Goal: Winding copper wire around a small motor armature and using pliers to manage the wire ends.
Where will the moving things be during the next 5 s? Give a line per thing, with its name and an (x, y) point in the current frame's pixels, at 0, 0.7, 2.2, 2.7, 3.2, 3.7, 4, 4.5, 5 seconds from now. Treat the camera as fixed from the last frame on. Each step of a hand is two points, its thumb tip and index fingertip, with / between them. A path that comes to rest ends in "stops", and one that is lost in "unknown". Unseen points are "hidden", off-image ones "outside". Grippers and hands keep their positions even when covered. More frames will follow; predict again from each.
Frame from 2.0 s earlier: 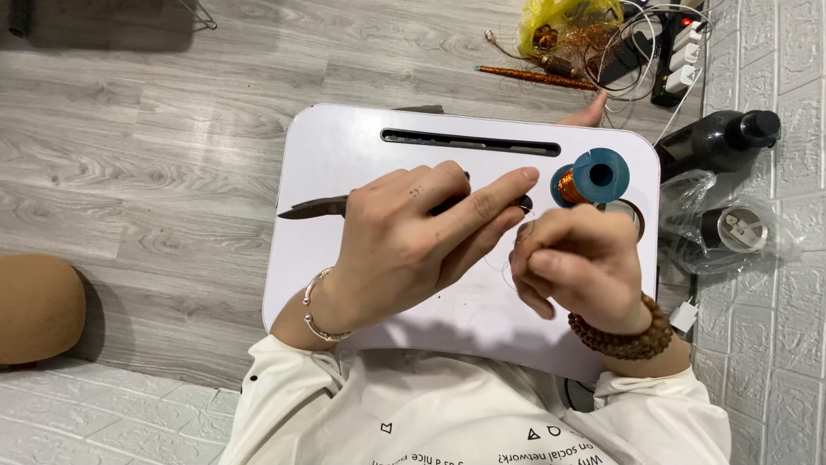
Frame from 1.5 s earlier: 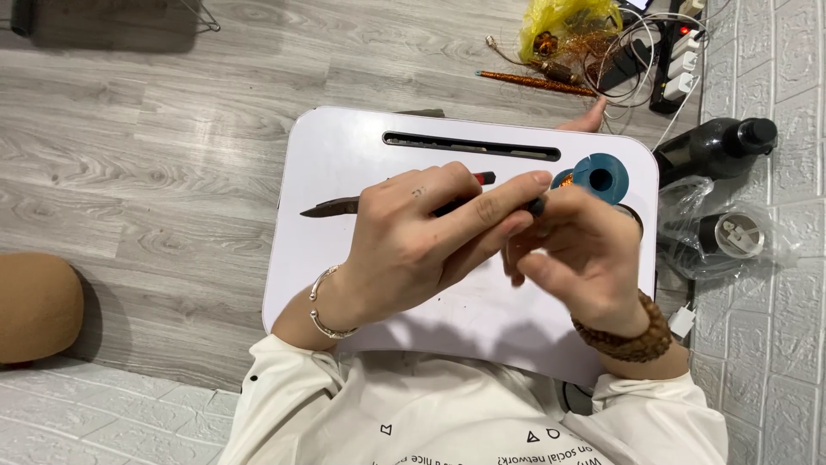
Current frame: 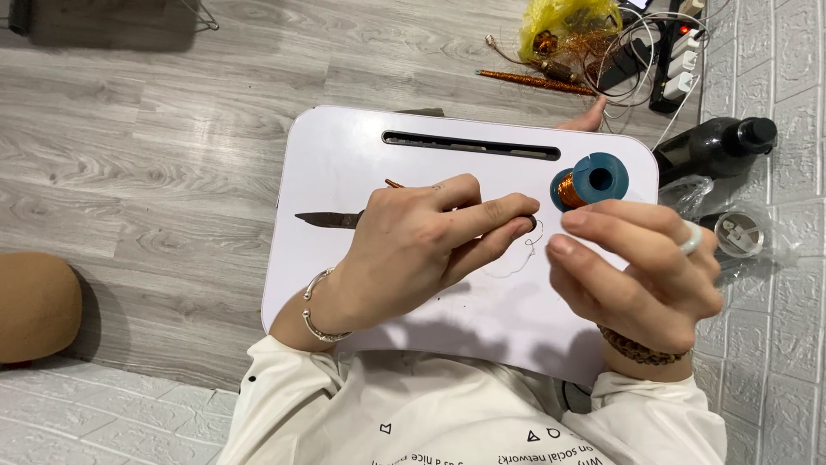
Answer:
red and black pliers: (416, 221) (432, 234) (434, 228) (430, 223) (428, 224) (456, 225) (442, 205) (444, 208) (445, 199)
thin copper wire strand: (534, 240) (535, 252) (550, 223) (527, 244) (547, 244) (552, 207) (558, 201) (541, 205) (526, 208)
left hand: (520, 222)/(530, 205) (530, 252)/(547, 218) (531, 243)/(550, 194) (491, 221)/(527, 194) (530, 260)/(525, 245) (530, 224)/(549, 206) (528, 214)/(532, 182) (535, 225)/(541, 184) (514, 191)/(536, 145)
right hand: (565, 247)/(558, 244) (562, 222)/(569, 221) (567, 202)/(566, 212) (558, 220)/(548, 231) (583, 217)/(574, 210) (552, 227)/(533, 241) (586, 229)/(574, 181) (554, 196)/(559, 177) (528, 197)/(528, 194)

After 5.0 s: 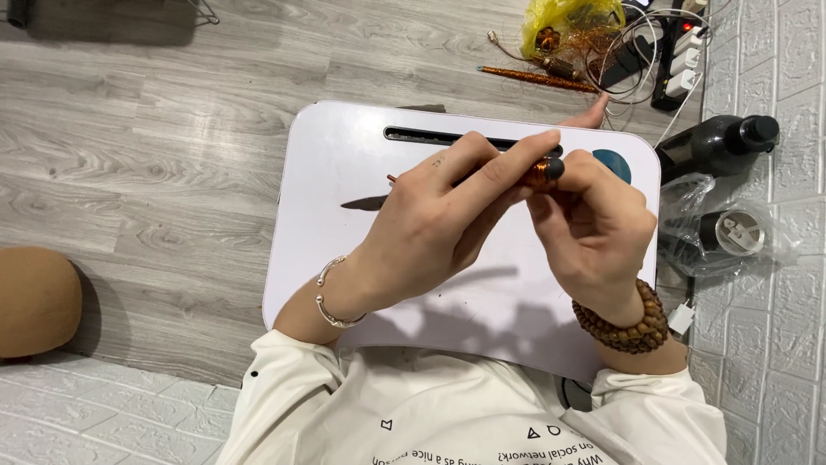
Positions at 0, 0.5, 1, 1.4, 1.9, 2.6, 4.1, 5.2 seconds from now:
red and black pliers: (452, 192) (404, 200) (419, 219) (437, 211) (438, 207) (446, 232) (451, 224) (415, 203)
left hand: (521, 185)/(544, 138) (459, 182)/(482, 194) (506, 244)/(520, 208) (507, 219)/(535, 167) (498, 200)/(505, 165) (498, 229)/(504, 203) (502, 232)/(515, 196) (486, 177)/(494, 153)
right hand: (535, 191)/(534, 188) (535, 202)/(532, 208) (523, 212)/(519, 207) (540, 212)/(516, 198) (521, 198)/(511, 181) (520, 223)/(517, 201) (539, 200)/(516, 189) (504, 215)/(493, 221)

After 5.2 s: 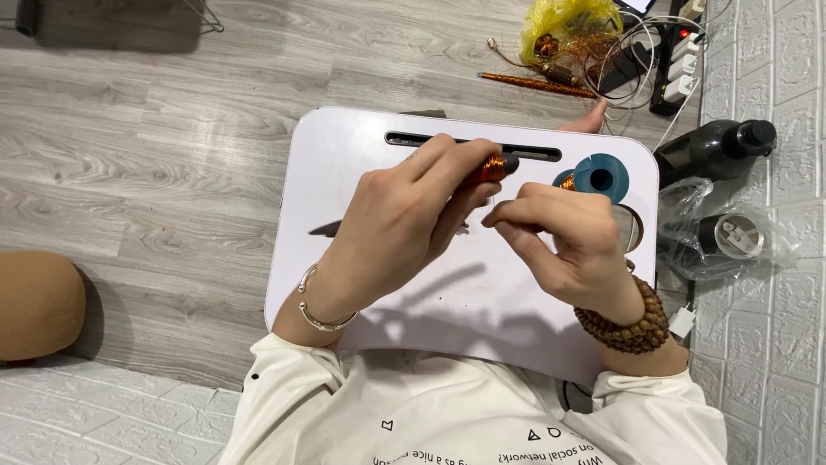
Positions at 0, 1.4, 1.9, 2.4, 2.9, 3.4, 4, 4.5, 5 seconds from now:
red and black pliers: (416, 207) (412, 189) (393, 195) (376, 198) (390, 201) (413, 192) (423, 189) (413, 182) (432, 199)
thin copper wire strand: hidden hidden (507, 210) (501, 219) (497, 229) (502, 227) (513, 225) (526, 195) (531, 203)
left hand: (486, 181)/(493, 158) (472, 177)/(492, 137) (495, 213)/(482, 178) (483, 206)/(482, 178) (472, 189)/(511, 177) (504, 182)/(535, 144) (520, 162)/(548, 133) (476, 144)/(538, 122) (525, 187)/(561, 172)
right hand: (503, 219)/(493, 225) (495, 197)/(481, 191) (515, 195)/(515, 199) (505, 211)/(508, 201) (519, 200)/(518, 199) (513, 196)/(531, 186) (551, 193)/(535, 185) (550, 202)/(526, 199) (544, 198)/(554, 189)

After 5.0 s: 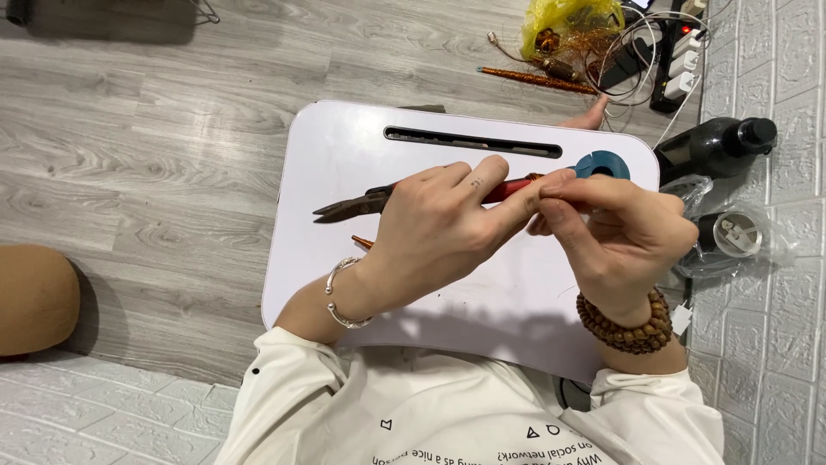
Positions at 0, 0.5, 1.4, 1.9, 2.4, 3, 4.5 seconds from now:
red and black pliers: (432, 195) (427, 200) (436, 208) stops
thin copper wire strand: (532, 200) (537, 207) (550, 220) (555, 221) (551, 220) (552, 219) (555, 214)
right hand: (545, 195)/(556, 186) (561, 196)/(563, 192) (573, 203)/(576, 199) (572, 210)/(581, 206) (576, 212)/(584, 203) (576, 214)/(581, 202) (572, 207)/(576, 202)

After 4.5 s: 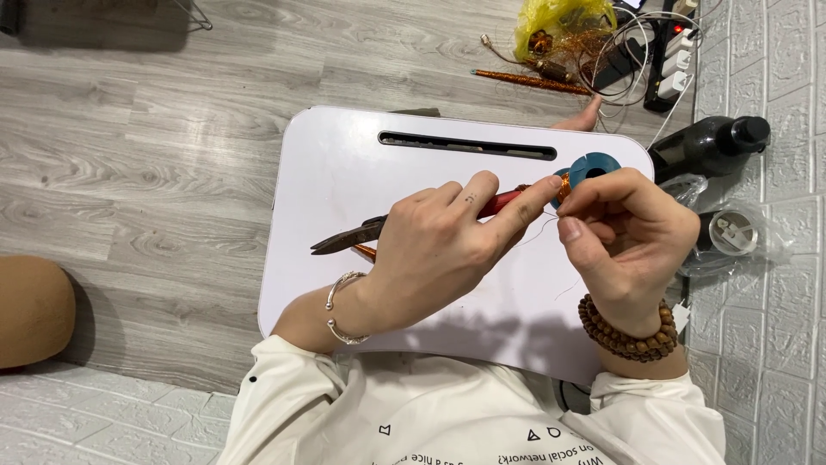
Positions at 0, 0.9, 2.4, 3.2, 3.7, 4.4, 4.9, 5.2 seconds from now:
red and black pliers: (431, 220) (432, 219) (421, 214) (420, 208) (427, 211) (426, 217) (404, 209) (390, 203)
thin copper wire strand: (549, 220) (546, 218) hidden (521, 224) (544, 237) (532, 226) (532, 224) (523, 207)
left hand: (520, 202)/(557, 179) (520, 201)/(554, 175) (520, 193)/(551, 167) (482, 176)/(546, 153) (504, 208)/(564, 196) (521, 262)/(550, 253) (502, 249)/(519, 244) (484, 230)/(514, 226)
right hand: (565, 213)/(569, 207) (564, 215)/(569, 209) (551, 201)/(565, 185) (535, 215)/(532, 217) (561, 214)/(564, 216) (551, 225)/(544, 215) (550, 188)/(555, 196) (556, 178)/(549, 178)

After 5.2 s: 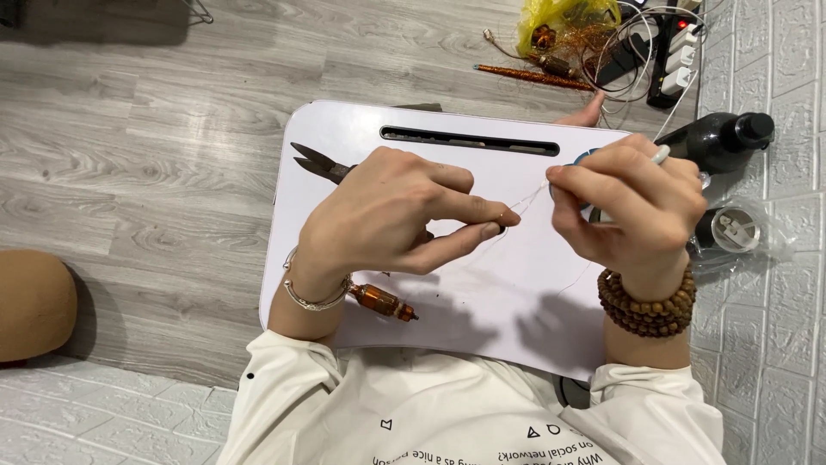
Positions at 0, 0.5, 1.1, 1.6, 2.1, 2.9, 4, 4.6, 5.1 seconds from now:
red and black pliers: (394, 196) (371, 198) (363, 206) (419, 226) (410, 176) (420, 207) (385, 201) (384, 217) (373, 204)
thin copper wire strand: (528, 201) (509, 215) (514, 210) (508, 203) (525, 211) (523, 227) hidden (465, 235) (462, 234)
left hand: (488, 224)/(519, 220) (481, 218)/(496, 214) (460, 238)/(488, 238) (486, 267)/(508, 245) (488, 187)/(497, 171) (498, 197)/(484, 179) (448, 212)/(445, 196) (451, 221)/(450, 204) (444, 208)/(443, 190)
right hand: (561, 172)/(554, 172) (542, 187)/(545, 132) (541, 182)/(533, 176) (521, 170)/(513, 180) (532, 160)/(534, 163) (525, 149)/(516, 157) (476, 216)/(470, 224) (468, 245)/(465, 249) (470, 257)/(460, 256)

